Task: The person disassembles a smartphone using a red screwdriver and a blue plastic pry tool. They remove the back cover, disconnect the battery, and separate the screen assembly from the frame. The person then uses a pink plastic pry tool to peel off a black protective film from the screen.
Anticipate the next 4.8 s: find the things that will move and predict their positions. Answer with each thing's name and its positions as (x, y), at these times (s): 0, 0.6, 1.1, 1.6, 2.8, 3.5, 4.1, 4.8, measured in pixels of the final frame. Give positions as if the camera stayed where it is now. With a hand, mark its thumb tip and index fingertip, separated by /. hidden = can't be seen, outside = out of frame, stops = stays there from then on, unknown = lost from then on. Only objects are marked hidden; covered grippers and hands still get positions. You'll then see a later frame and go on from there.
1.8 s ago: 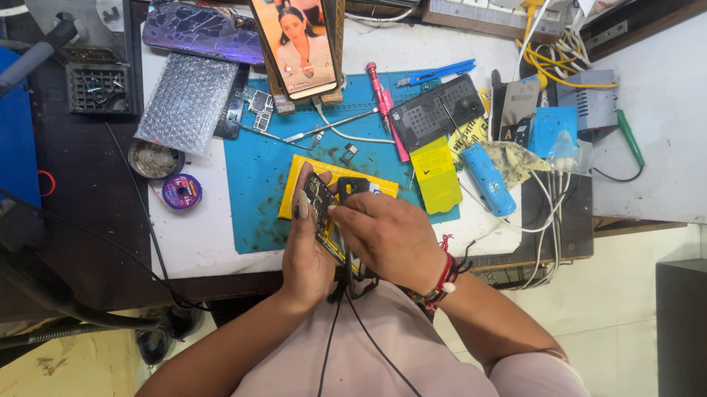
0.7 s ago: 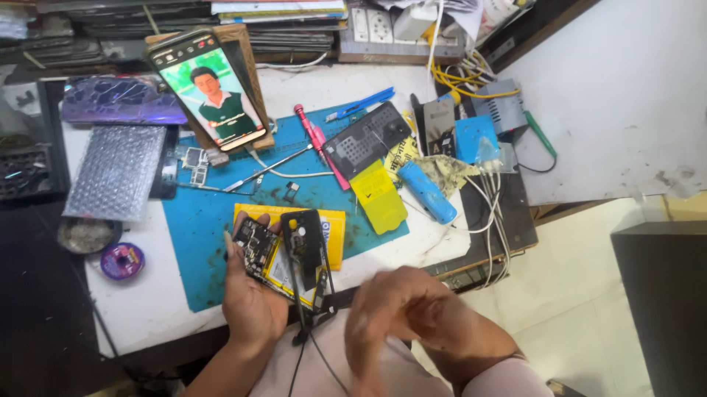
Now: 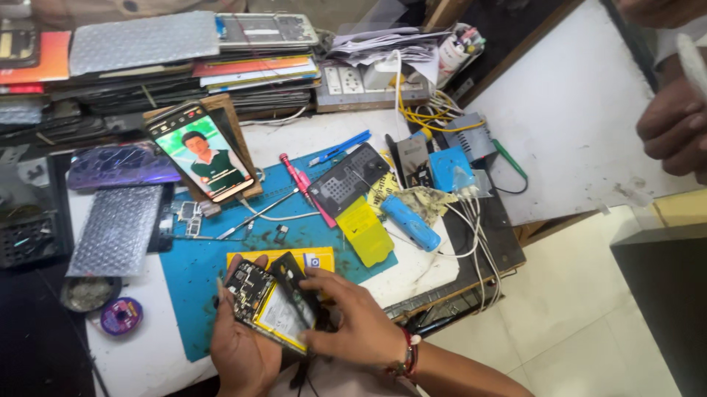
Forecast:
black smartphone with back removed: (266, 303) (280, 311) (281, 294) (283, 279) (290, 277) (290, 276) (300, 273) (280, 276)
black plastic phone back cover frame: (300, 291) (360, 161) (366, 154) stops
white phone battery with yellow edges: (282, 315) (293, 319) (298, 299) (294, 278) (300, 277) (306, 275) (326, 200) (331, 161)
left hand: (220, 293)/(239, 258) (213, 299)/(252, 260) (222, 294)/(246, 252) (285, 311)/(223, 266) (300, 307)/(245, 252) (297, 305)/(260, 247) (293, 303)/(276, 251) (296, 308)/(254, 236)
right hand: (303, 341)/(301, 283) (387, 193)/(411, 167) (312, 335)/(302, 269) (294, 279)/(290, 265) (308, 274)/(301, 263) (307, 268)/(305, 243) (357, 196)/(359, 202) (288, 291)/(286, 283)

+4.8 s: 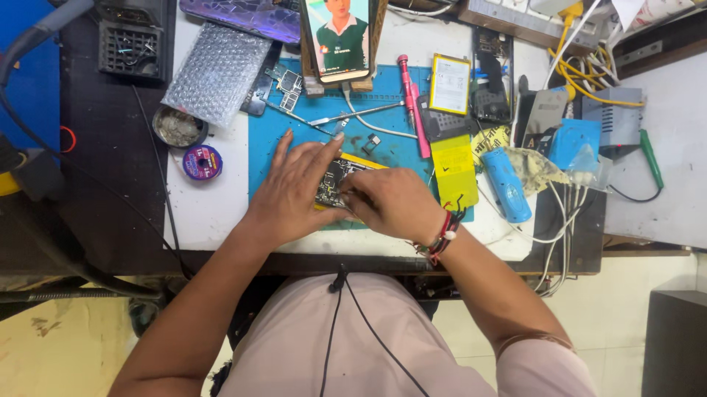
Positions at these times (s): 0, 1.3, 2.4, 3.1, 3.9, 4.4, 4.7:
black smartphone with back removed: (345, 184) (343, 184) (331, 186) (348, 197) (347, 189) (356, 197) (354, 197)
pink-handled blade pry tool: (422, 132) (422, 132) (422, 132) (418, 119) (412, 230) (452, 198) (440, 202)
left hand: (348, 221)/(337, 134) (349, 222)/(335, 131) (358, 234)/(326, 143) (352, 231)/(327, 166) (355, 214)/(358, 200) (370, 231)/(358, 163) (368, 227)/(356, 161)
right hand: (348, 202)/(349, 193) (347, 208)/(340, 196) (413, 211)/(419, 204) (409, 147)/(416, 139) (414, 231)/(417, 212) (420, 186)/(420, 175) (410, 189)/(414, 178)

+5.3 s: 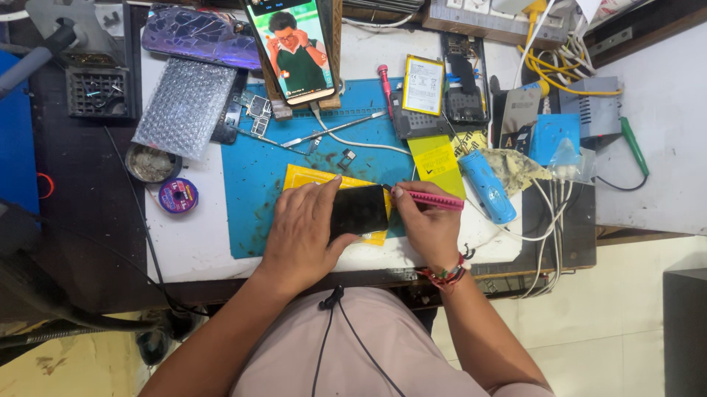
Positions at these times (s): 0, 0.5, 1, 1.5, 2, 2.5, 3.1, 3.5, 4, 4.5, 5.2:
black smartphone with back removed: (340, 213) (338, 213) (352, 215) (351, 220) (352, 224) (351, 220) (351, 221) (338, 209) (330, 211) (328, 211) (321, 213)
pink-handled blade pry tool: (429, 198) (434, 177) (474, 213) (476, 221) (462, 270) (475, 234) (467, 247) (462, 229) (416, 225) (413, 223) (419, 200)
left hand: (356, 238)/(336, 177) (355, 240)/(338, 181) (363, 237)/(343, 224) (370, 236)/(360, 222) (383, 243)/(375, 234) (388, 237)/(374, 229) (383, 239)/(371, 225) (371, 226)/(357, 177) (357, 231)/(338, 174) (357, 231)/(339, 176) (355, 232)/(343, 196)
right hand: (397, 192)/(398, 187) (405, 180)/(400, 180) (427, 202)/(424, 194) (423, 211)/(422, 205) (412, 237)/(418, 229) (421, 224)/(419, 214) (410, 230)/(410, 218) (428, 208)/(429, 194) (380, 213)/(383, 204) stops

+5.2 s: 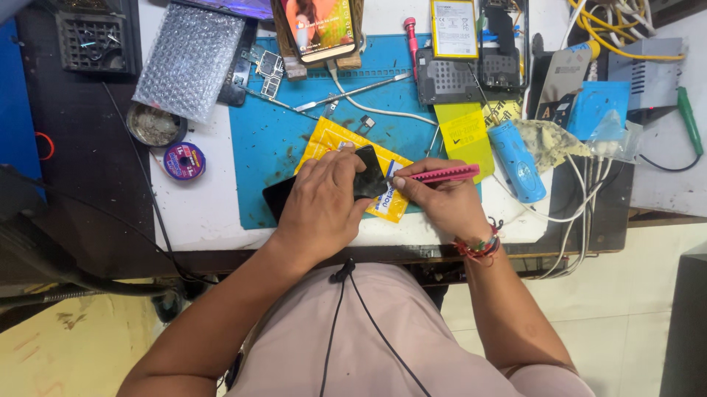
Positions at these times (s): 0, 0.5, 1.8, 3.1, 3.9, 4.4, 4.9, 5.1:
black smartphone with back removed: (334, 184) (332, 181) (333, 178) (379, 158) stops
pink-handled blade pry tool: (440, 174) (443, 165) (438, 167) (505, 162) (497, 206) (493, 214) (491, 175) (484, 214)
left hand: (369, 205)/(358, 166) (367, 203)/(357, 165) (366, 198)/(357, 159) (407, 181)/(394, 169) (391, 183)/(388, 150) (398, 189)/(393, 155) (379, 207)/(385, 158) (376, 206)/(383, 155)
right hand: (398, 184)/(398, 179) (402, 177)/(398, 173) (400, 177)/(399, 172) (433, 171)/(434, 165) (423, 189)/(436, 178) (426, 196)/(432, 184) (424, 178)/(432, 168) (417, 192)/(428, 182)

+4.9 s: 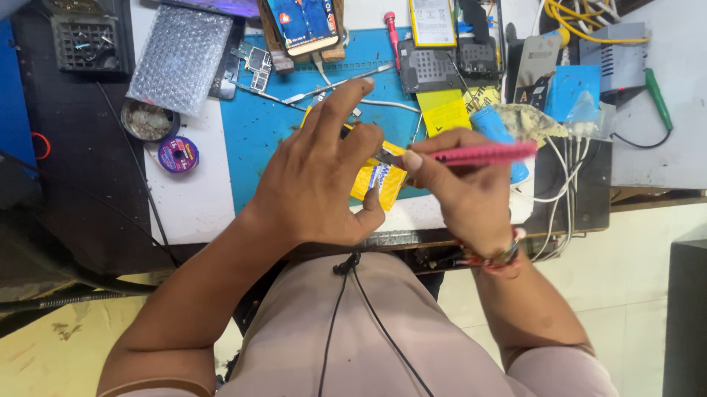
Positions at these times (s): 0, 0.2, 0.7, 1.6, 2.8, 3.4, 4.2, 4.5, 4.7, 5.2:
black smartphone with back removed: (365, 143) (364, 144) (360, 143) (355, 148) (319, 120) (318, 154) stops
pink-handled blade pry tool: (475, 154) (470, 190) (453, 186) (429, 179) (386, 161) (427, 205) (405, 222) (400, 223) (399, 221) (427, 181)
left hand: (370, 190)/(372, 140) (367, 189)/(370, 137) (356, 185)/(361, 135) (363, 170)/(351, 136) (337, 136)/(305, 98) (289, 125)/(255, 119) (282, 128)/(248, 128) (283, 129)/(247, 133) (284, 130)/(247, 133) (289, 132)/(251, 134)
right hand: (411, 161)/(419, 152) (405, 174)/(415, 163) (401, 170)/(408, 165) (380, 172)/(386, 163) (353, 160)/(350, 158) (399, 194)/(399, 179) (377, 205)/(381, 190) (373, 202)/(376, 189) (377, 197)/(379, 185) (390, 178)/(388, 167)

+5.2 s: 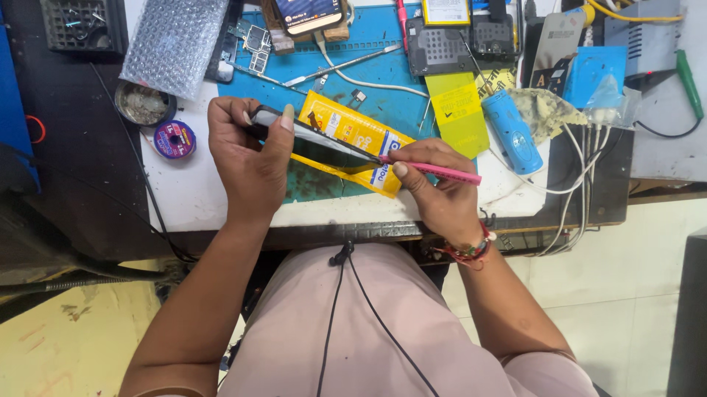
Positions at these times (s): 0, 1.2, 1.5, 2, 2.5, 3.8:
black smartphone with back removed: (317, 140) (309, 147) (309, 145) (306, 151) (317, 154) (355, 199)
pink-handled blade pry tool: (433, 170) (409, 211) (421, 178) (419, 172) (434, 169) (415, 190)
left hand: (290, 117)/(251, 119) (263, 117)/(240, 125) (263, 119)/(238, 129) (258, 126)/(238, 130) (247, 130)/(254, 122) (292, 157)/(372, 144)
right hand: (395, 166)/(393, 155) (386, 186)/(390, 174) (388, 172)/(386, 159) (396, 169)/(386, 170) (406, 171)/(397, 170) (375, 190)/(389, 189)

